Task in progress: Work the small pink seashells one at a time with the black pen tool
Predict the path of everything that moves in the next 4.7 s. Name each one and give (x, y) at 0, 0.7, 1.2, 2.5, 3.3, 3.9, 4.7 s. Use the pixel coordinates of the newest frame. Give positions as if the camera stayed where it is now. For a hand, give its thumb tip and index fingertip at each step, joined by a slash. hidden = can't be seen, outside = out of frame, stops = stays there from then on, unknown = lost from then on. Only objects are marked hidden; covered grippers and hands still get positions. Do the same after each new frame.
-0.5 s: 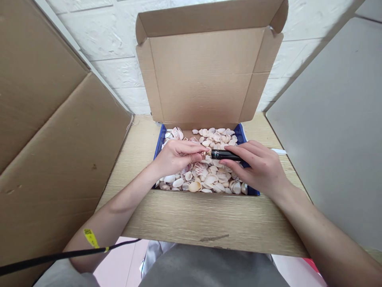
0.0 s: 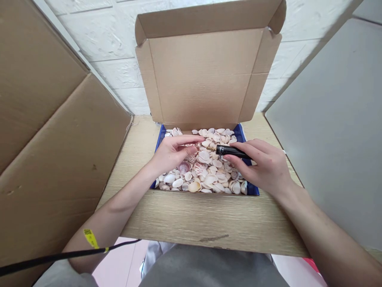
left hand: (201, 148)/(205, 140) (202, 151)/(208, 143) (203, 149)/(206, 141) (201, 154)/(207, 145) (202, 155)/(209, 147) (201, 156)/(208, 147) (203, 160)/(209, 148)

